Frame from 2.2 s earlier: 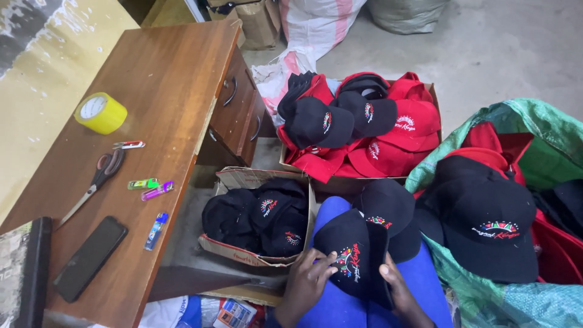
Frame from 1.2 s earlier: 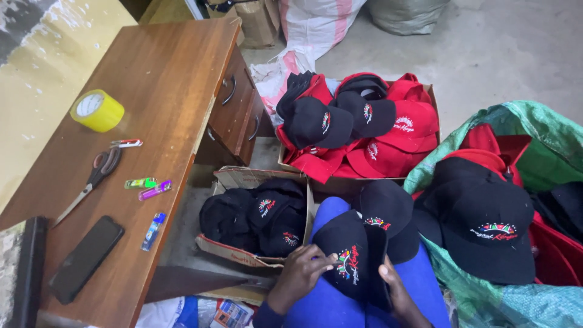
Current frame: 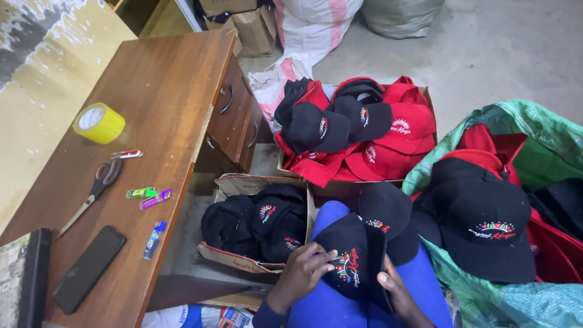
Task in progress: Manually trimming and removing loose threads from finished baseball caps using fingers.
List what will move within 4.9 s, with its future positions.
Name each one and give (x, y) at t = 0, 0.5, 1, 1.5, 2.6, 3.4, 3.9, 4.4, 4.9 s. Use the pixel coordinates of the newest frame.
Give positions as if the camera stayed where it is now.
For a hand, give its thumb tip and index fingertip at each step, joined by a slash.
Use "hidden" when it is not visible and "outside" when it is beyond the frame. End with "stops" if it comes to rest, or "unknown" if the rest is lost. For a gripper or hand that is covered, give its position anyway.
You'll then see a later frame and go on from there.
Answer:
left hand: (332, 267)/(335, 254) (329, 267)/(336, 256) (327, 266)/(335, 254) (331, 266)/(338, 255) (337, 273)/(338, 257) (338, 275)/(343, 263) (335, 273)/(340, 259) (339, 283)/(339, 267) (337, 273)/(338, 259)
right hand: (380, 276)/(372, 246) (378, 276)/(371, 246) (378, 274)/(371, 246) (376, 277)/(372, 247) (379, 275)/(374, 249) (378, 274)/(371, 249) (375, 279)/(372, 249) (380, 263)/(367, 249) (375, 282)/(359, 256)

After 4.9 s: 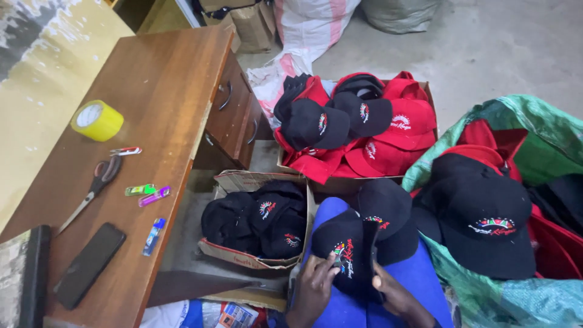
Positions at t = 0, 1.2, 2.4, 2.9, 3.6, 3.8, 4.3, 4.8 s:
right hand: (373, 280)/(357, 254) (381, 271)/(368, 246) (377, 270)/(365, 243) (380, 267)/(366, 242) (382, 274)/(368, 243) (383, 270)/(369, 246) stops

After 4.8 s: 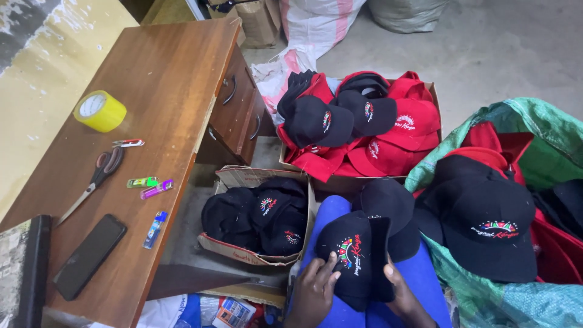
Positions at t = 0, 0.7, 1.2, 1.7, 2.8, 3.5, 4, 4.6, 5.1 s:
right hand: (385, 267)/(373, 242) (383, 273)/(374, 242) (387, 265)/(375, 239) (384, 268)/(372, 240) (386, 265)/(373, 238) (384, 264)/(372, 240) (385, 266)/(373, 239) (383, 270)/(373, 242) (393, 270)/(370, 266)

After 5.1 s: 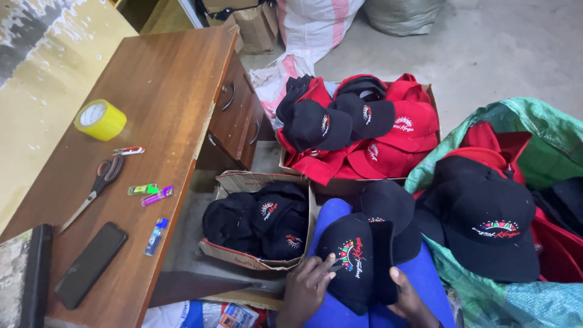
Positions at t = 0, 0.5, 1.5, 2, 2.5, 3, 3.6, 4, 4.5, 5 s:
small purple tool: hidden (311, 251) (314, 252) (313, 254) hidden hidden hidden hidden hidden (325, 270)
left hand: (331, 275)/(333, 257) (326, 266)/(337, 254) (325, 266)/(334, 257) (328, 265)/(335, 257) (330, 272)/(330, 255) (337, 274)/(332, 257) (334, 272)/(334, 256) (336, 271)/(334, 255) (341, 282)/(343, 266) (339, 278)/(344, 263)
right hand: (393, 270)/(370, 266) (387, 271)/(371, 250) (385, 269)/(368, 252) (383, 273)/(370, 249) (385, 273)/(371, 250) (374, 284)/(364, 255) (376, 280)/(365, 253) (378, 279)/(365, 254) (389, 267)/(370, 257) (385, 263)/(371, 241)

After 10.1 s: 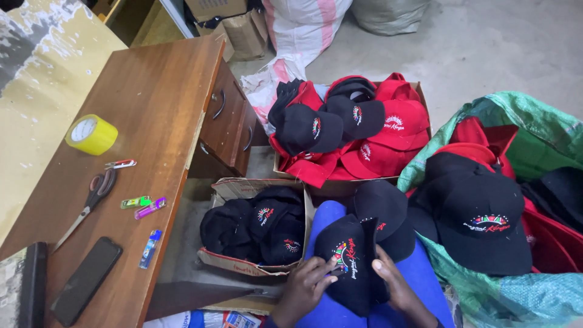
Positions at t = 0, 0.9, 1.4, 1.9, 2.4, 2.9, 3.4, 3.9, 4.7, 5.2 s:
black cap with colourful embroidered logo: (349, 262) (347, 253) (348, 261) (354, 237) (355, 239) (357, 239) (357, 239) (351, 241) (347, 241) (345, 240)
small purple tool: hidden hidden (289, 247) hidden hidden hidden (343, 284) hidden hidden hidden
left hand: (333, 278)/(337, 261) (320, 254)/(319, 240) (296, 240)/(292, 225) (345, 264)/(339, 239) (350, 266)/(346, 243) (350, 266)/(349, 248) (357, 286)/(369, 274) (309, 246)/(309, 232) (349, 276)/(344, 249) (338, 266)/(342, 252)
right hand: (375, 263)/(362, 242) (380, 291)/(361, 256) (385, 302)/(383, 265) (360, 310)/(362, 248) (349, 315)/(361, 255) (352, 317)/(362, 258) (373, 294)/(363, 259) (378, 285)/(372, 248) (374, 273)/(362, 246) (372, 273)/(360, 245)

